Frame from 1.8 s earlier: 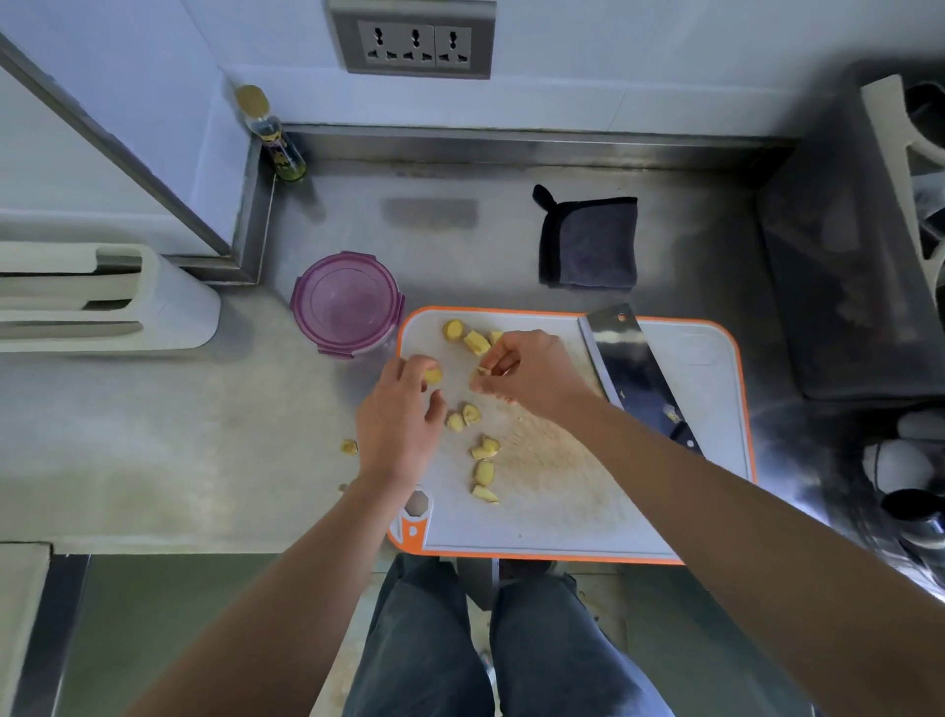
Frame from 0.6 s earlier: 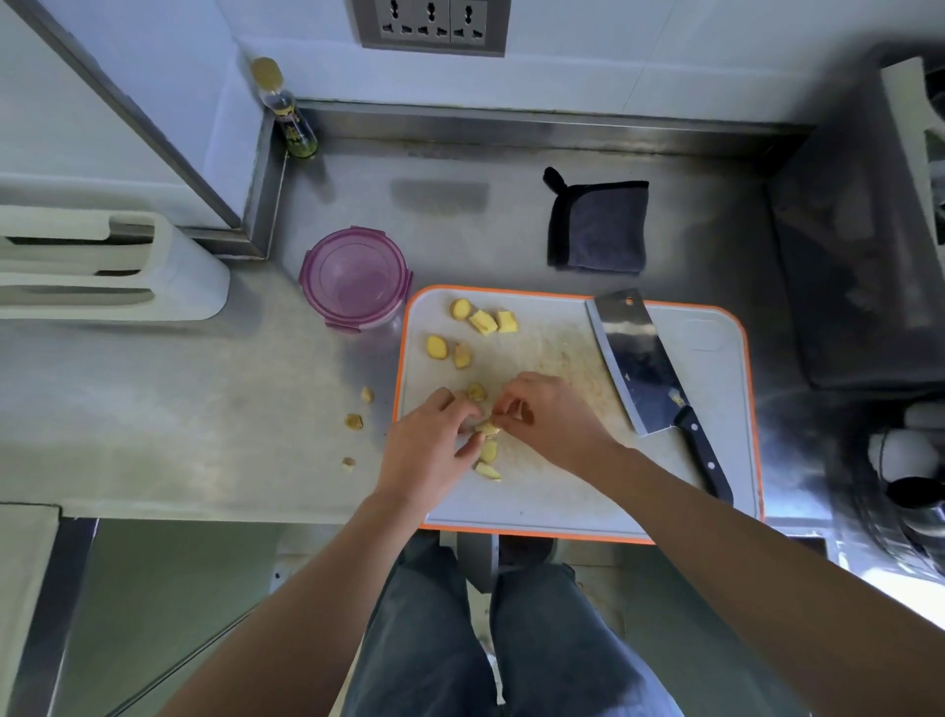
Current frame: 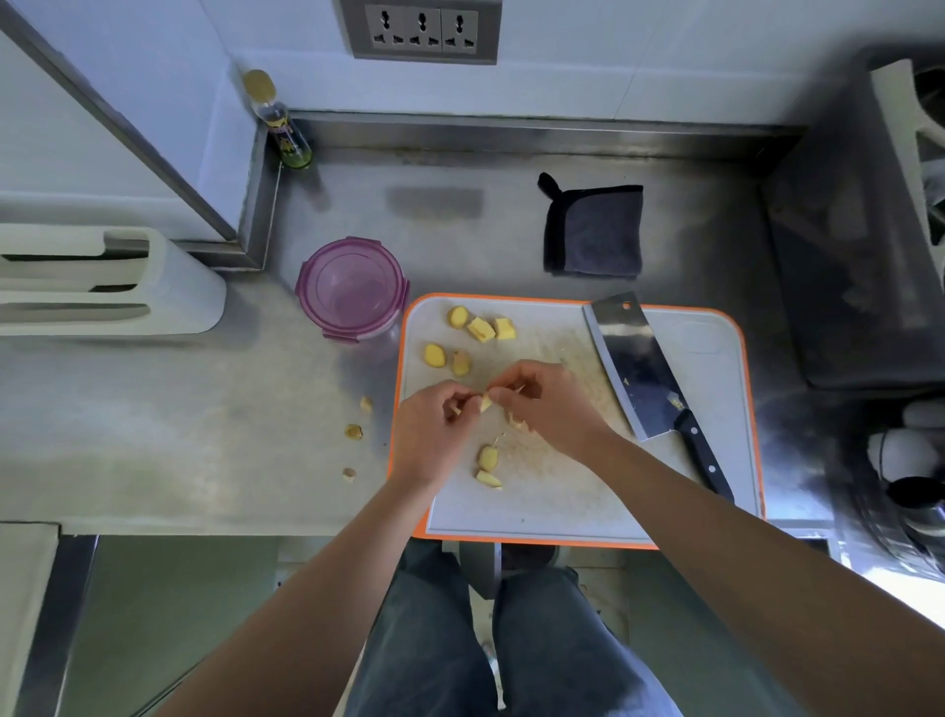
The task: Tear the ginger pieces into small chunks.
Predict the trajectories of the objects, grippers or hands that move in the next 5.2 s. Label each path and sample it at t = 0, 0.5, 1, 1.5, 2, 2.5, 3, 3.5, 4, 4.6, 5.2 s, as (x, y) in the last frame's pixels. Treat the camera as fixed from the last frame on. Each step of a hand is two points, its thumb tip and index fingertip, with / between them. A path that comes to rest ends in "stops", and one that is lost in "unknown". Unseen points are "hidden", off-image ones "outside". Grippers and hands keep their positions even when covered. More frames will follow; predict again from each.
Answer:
oval ginger slice: (487, 457) (487, 457) (487, 457) (488, 456) (513, 404) (517, 434) (502, 442) (517, 422) (514, 424) (508, 405) (510, 374)
narrow ginger piece: (489, 479) (489, 479) (489, 479) (489, 479) (489, 479) (489, 479) (490, 481) (510, 449) (508, 445) (502, 408) (465, 365)
left hand: (477, 396)/(478, 399) (459, 351)/(462, 347) (449, 364)/(448, 353) (450, 417)/(444, 396) (460, 415)/(453, 404) (459, 415)/(453, 402) (490, 480)/(479, 472) (511, 431)/(508, 427) (512, 431)/(505, 422) (500, 406)/(495, 404) (459, 360)/(459, 356)
right hand: (494, 393)/(492, 392) (491, 316)/(480, 315) (480, 318)/(481, 322) (486, 455)/(484, 434) (517, 402)/(518, 397) (516, 424)/(506, 424) (503, 421)/(500, 418) (531, 415)/(522, 415) (523, 419)/(517, 414) (514, 398)/(509, 394) (511, 378)/(513, 375)

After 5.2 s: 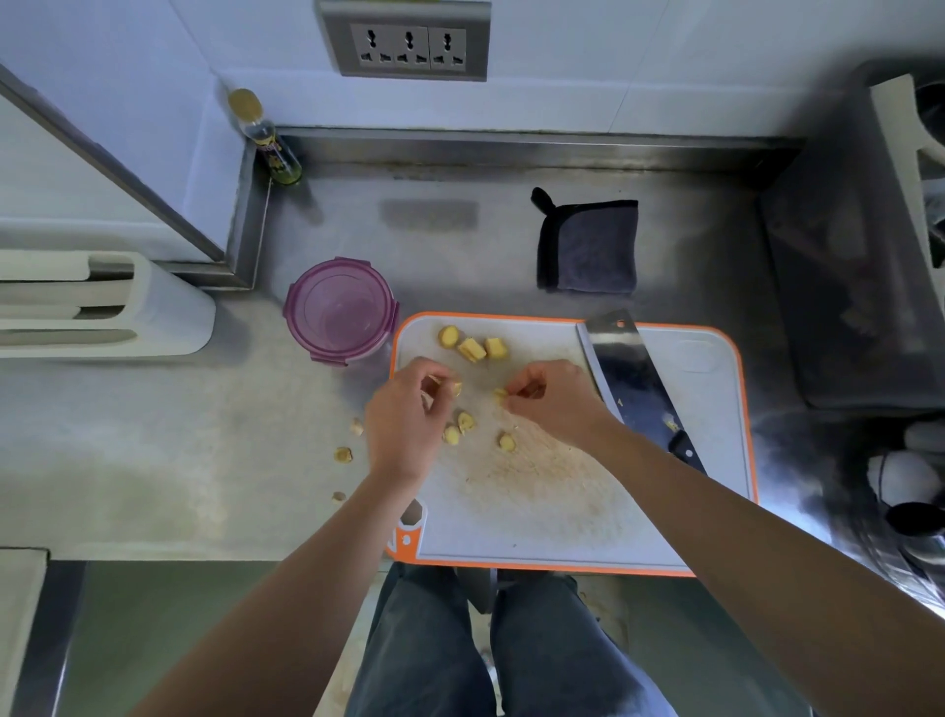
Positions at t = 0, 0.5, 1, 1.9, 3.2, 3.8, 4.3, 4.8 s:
oval ginger slice: (502, 395) (481, 385) (481, 381) hidden hidden hidden hidden hidden
left hand: (449, 382)/(449, 378) (450, 394)/(449, 382) (454, 392)/(448, 380) (427, 388)/(424, 373) (446, 426)/(437, 413) (465, 421)/(460, 419) (445, 412)/(448, 412) (451, 419)/(453, 415)
right hand: (503, 400)/(505, 396) (487, 387)/(490, 377) (489, 384)/(485, 376) (461, 390)/(464, 387) (505, 420)/(492, 410) (510, 443)/(512, 442) (474, 419)/(476, 410) (460, 418)/(465, 414)

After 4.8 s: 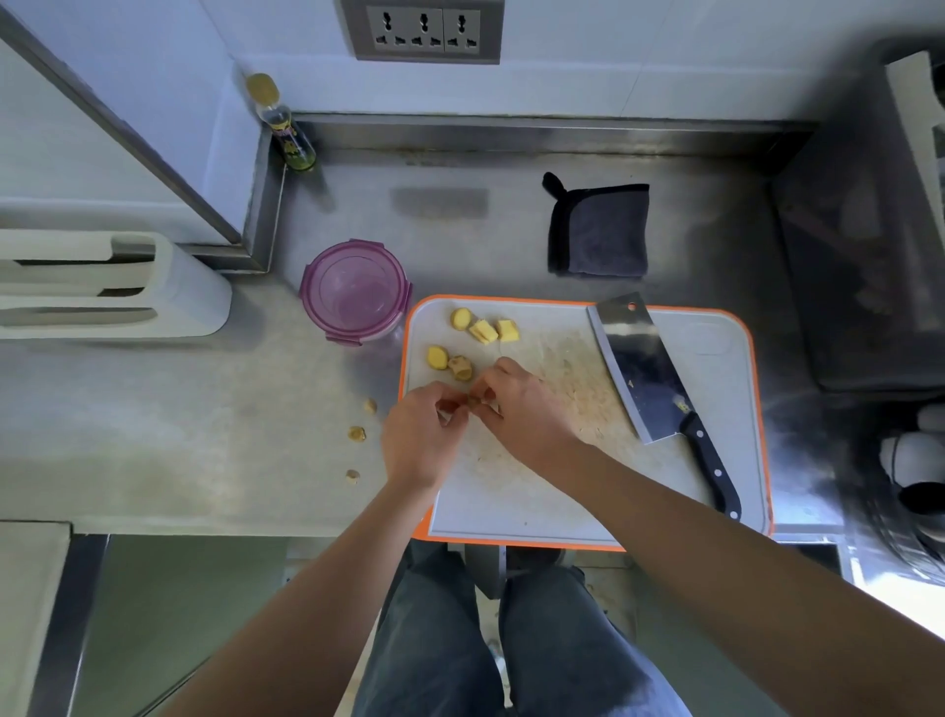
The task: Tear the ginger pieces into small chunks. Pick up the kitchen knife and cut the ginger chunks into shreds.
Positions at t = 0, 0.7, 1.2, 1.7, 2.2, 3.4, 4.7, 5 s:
cleaver with black handle: (653, 386) (632, 342) (638, 379) (614, 393) (611, 382) (592, 388) (583, 390) (583, 390)
small ginger piece with skin: (472, 402) (560, 414) (573, 412) (592, 417) (593, 420) (589, 422) stops
left hand: (462, 399)/(465, 395) (564, 413)/(562, 417) (583, 403)/(573, 409) (594, 408)/(590, 407) (595, 411)/(590, 413) (592, 410)/(591, 411) (581, 413)/(586, 416) (580, 415)/(587, 413)
right hand: (472, 399)/(476, 395) (632, 385)/(621, 368) (657, 427)/(679, 406) (654, 444)/(653, 423) (655, 430)/(650, 412) (640, 439)/(630, 413) (632, 441)/(622, 410) (630, 442)/(621, 409)

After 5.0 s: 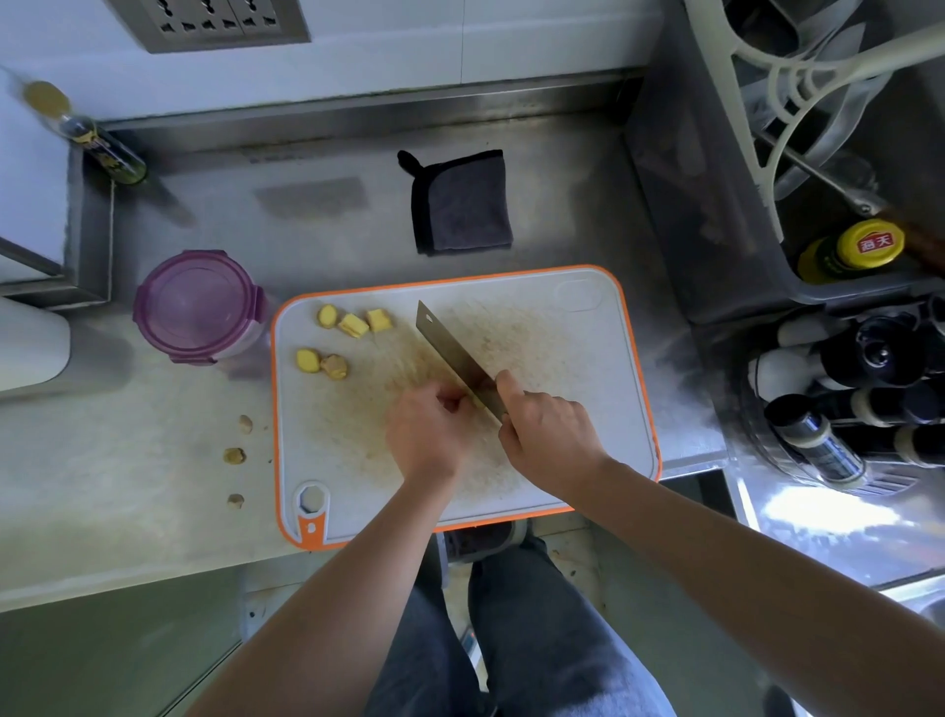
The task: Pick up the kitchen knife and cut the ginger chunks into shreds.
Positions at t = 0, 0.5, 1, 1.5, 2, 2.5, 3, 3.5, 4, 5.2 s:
cleaver with black handle: (465, 367) (463, 356) (472, 362) (469, 360) (461, 358) (463, 361) (509, 338) (509, 320) (506, 316) (500, 357)
squarish stack of ginger slices: (378, 319) (378, 319) (378, 319) (378, 319) (378, 319) (378, 319) (378, 319) (381, 317) (392, 325) (485, 389)
left hand: (463, 392)/(471, 389) (481, 402)/(472, 397) (470, 390)/(469, 389) (466, 392)/(470, 390) (468, 390)/(468, 390) (437, 393)/(440, 391) (425, 384)/(432, 385) (372, 326)/(368, 310) (385, 338)/(367, 327) (486, 382)/(478, 388)
right hand: (510, 410)/(499, 378) (501, 399)/(496, 371) (512, 403)/(507, 385) (507, 409)/(503, 383) (498, 404)/(492, 378) (484, 407)/(480, 382) (531, 377)/(531, 368) (513, 347)/(516, 338) (514, 343)/(522, 338) (530, 402)/(530, 376)

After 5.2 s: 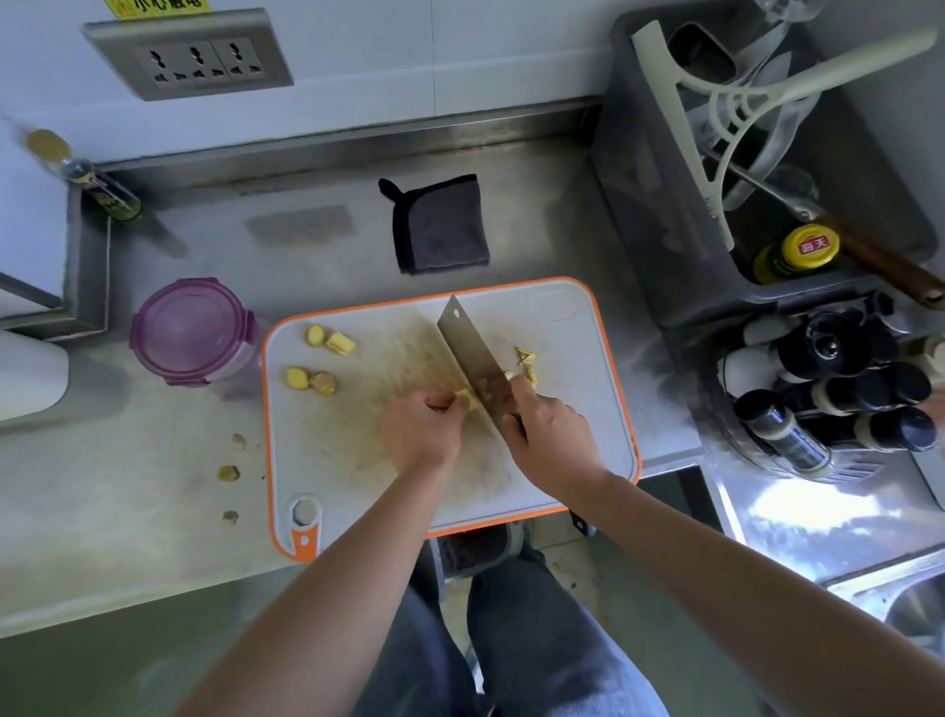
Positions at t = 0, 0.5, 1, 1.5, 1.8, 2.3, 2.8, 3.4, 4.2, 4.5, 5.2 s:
cleaver with black handle: (480, 367) (473, 373) (472, 367) (466, 371) (460, 371) (472, 363) (467, 370) (458, 377) (456, 370) (469, 359) (508, 341)
left hand: (468, 391)/(462, 398) (469, 390)/(460, 398) (469, 393)/(464, 401) (464, 396)/(463, 402) (464, 396)/(461, 400) (465, 396)/(464, 400) (461, 400)/(465, 406) (462, 400)/(461, 399) (462, 399)/(467, 408) (460, 396)/(462, 419) (455, 390)/(462, 391)
right hand: (510, 407)/(510, 383) (507, 411)/(500, 373) (501, 411)/(498, 377) (500, 412)/(493, 377) (494, 416)/(489, 383) (500, 401)/(499, 381) (498, 416)/(495, 379) (495, 421)/(490, 387) (492, 415)/(487, 377) (489, 399)/(493, 382) (523, 378)/(527, 377)

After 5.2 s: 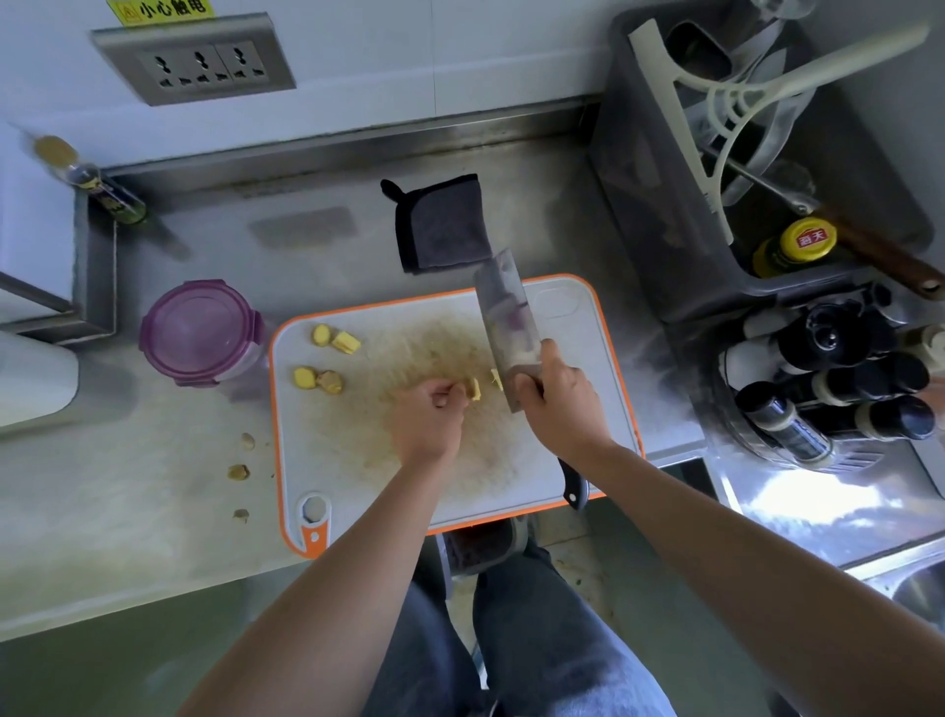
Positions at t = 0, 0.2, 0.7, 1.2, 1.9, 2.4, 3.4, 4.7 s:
cleaver with black handle: (512, 337) (477, 361) (523, 357) (491, 337) (455, 333) (465, 344) (462, 355) (455, 357)
oblong stack of ginger slices: (345, 343) (345, 343) (345, 343) (345, 343) (377, 332) (470, 399) (467, 392) (466, 392)
left hand: (461, 386)/(467, 388) (450, 390)/(456, 389) (446, 396)/(455, 392) (368, 368)/(367, 351) (361, 344)/(352, 337) (474, 394)/(456, 388) (469, 383)/(462, 397) (467, 385)/(463, 396)
right hand: (527, 374)/(532, 372) (499, 396)/(500, 377) (540, 383)/(546, 365) (504, 370)/(506, 364) (472, 360)/(465, 356) (498, 381)/(502, 372) (500, 389)/(496, 377) (494, 388)/(483, 364)

